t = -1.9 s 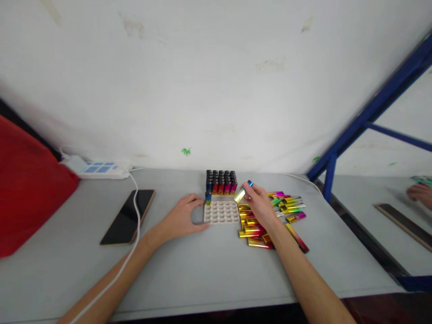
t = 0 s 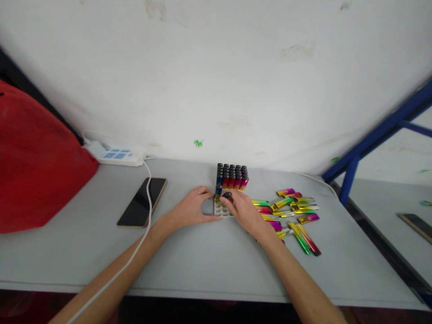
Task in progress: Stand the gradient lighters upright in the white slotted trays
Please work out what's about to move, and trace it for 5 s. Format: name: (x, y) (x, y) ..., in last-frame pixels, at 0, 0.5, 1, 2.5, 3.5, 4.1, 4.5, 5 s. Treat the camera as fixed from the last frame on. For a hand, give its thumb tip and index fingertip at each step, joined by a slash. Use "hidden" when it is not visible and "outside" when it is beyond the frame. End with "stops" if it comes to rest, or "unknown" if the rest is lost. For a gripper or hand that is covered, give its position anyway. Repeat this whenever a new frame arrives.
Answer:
blue and gold lighter: (227, 197) (220, 193) (217, 194) (217, 194) hidden hidden hidden hidden
green and gold lighter: (262, 203) (262, 203) (258, 198) (249, 192) (219, 197) stops
purple and gold lighter: (286, 192) (286, 192) (286, 192) (286, 192) (286, 192) (283, 190) (266, 178) (243, 186)
right hand: (219, 199)/(220, 198) (220, 197)/(226, 197) (259, 199)/(259, 200) (239, 186)/(243, 198) (221, 202)/(226, 204) (280, 191)/(279, 192) (261, 174)/(259, 172) (236, 183)/(241, 195)

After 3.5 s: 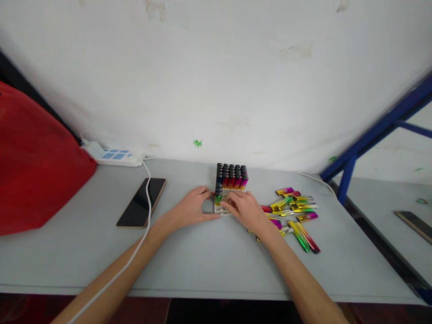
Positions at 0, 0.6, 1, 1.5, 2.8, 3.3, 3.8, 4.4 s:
purple and gold lighter: (286, 191) (282, 189) (266, 178) (244, 186) (242, 191) (228, 200) (219, 201) (218, 202)
right hand: (222, 202)/(226, 204) (280, 191)/(279, 192) (261, 174)/(259, 172) (237, 183)/(241, 195) (233, 189)/(236, 199) (221, 202)/(222, 207) (220, 201)/(226, 205) (265, 188)/(267, 186)

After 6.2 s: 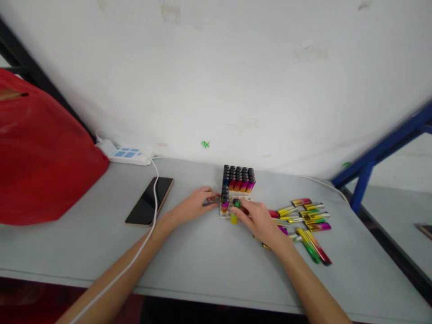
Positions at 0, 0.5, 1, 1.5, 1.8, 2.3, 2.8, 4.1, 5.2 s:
green and gold lighter: (236, 212) (228, 210) (222, 207) stops
gold metallic lighter: hidden hidden hidden (289, 212) (284, 202) (255, 190) (258, 188) (236, 197) (230, 192)
left hand: (220, 204)/(222, 202) (215, 200)/(220, 203) (213, 214)/(220, 203) (226, 219)/(220, 203) (223, 217)/(219, 202) (225, 216)/(220, 202) (225, 217)/(219, 203) (225, 224)/(222, 204) (225, 212)/(220, 200)
right hand: (229, 208)/(238, 218) (222, 214)/(227, 216) (261, 189)/(262, 200) (290, 212)/(281, 210) (279, 203)/(281, 203) (255, 188)/(255, 185) (249, 184)/(251, 197) (234, 197)/(237, 203) (284, 221)/(279, 215)

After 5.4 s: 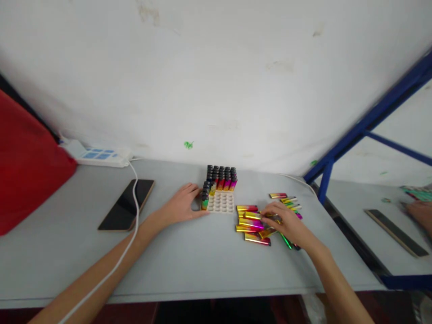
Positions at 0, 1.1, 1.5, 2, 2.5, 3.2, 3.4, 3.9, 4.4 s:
purple and gold lighter: (254, 222) (267, 203) (235, 177) (231, 188) (222, 198) (213, 195) stops
right hand: (261, 217)/(261, 218) (267, 204)/(266, 200) (231, 172)/(230, 182) (225, 187)/(228, 196) (217, 191)/(224, 202) (210, 198)/(214, 199) (213, 196)/(219, 199) (294, 200)/(288, 196) (283, 208)/(280, 201)

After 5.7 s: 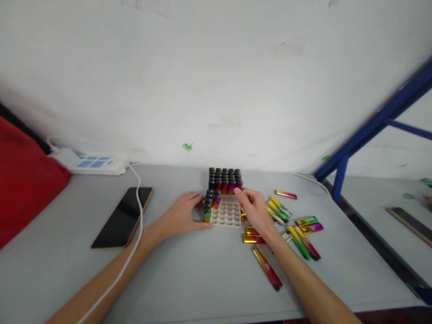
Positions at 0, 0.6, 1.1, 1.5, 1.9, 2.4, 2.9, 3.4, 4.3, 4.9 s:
gold metallic lighter: (242, 193) (240, 194) (240, 194) (228, 213) (218, 205) (216, 206) (216, 206) (216, 206) (216, 206) hidden
red and gold lighter: (286, 194) (286, 194) (286, 194) (286, 194) (286, 194) (286, 193) (292, 183) (248, 181) (227, 204) (216, 209)
right hand: (234, 188)/(244, 206) (231, 192)/(238, 205) (232, 192)/(239, 206) (223, 203)/(228, 213) (214, 209)/(219, 210) (286, 194)/(284, 191) (290, 178)/(288, 178) (249, 167)/(243, 186) (224, 206)/(230, 209) (209, 212)/(219, 214)

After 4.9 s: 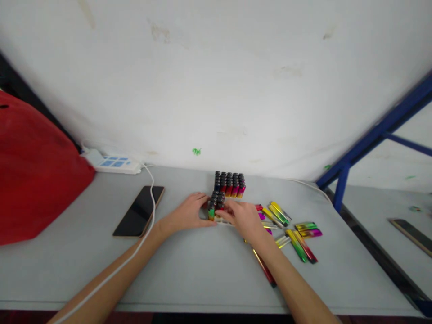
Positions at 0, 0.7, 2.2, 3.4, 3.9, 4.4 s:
green and gold lighter: (306, 226) (308, 226) (292, 206) (245, 204) (233, 212) (224, 213)
right hand: (214, 212)/(223, 215) (312, 226)/(307, 224) (289, 208)/(287, 208) (236, 201)/(242, 212) (227, 203)/(235, 215) (214, 217)/(223, 219)

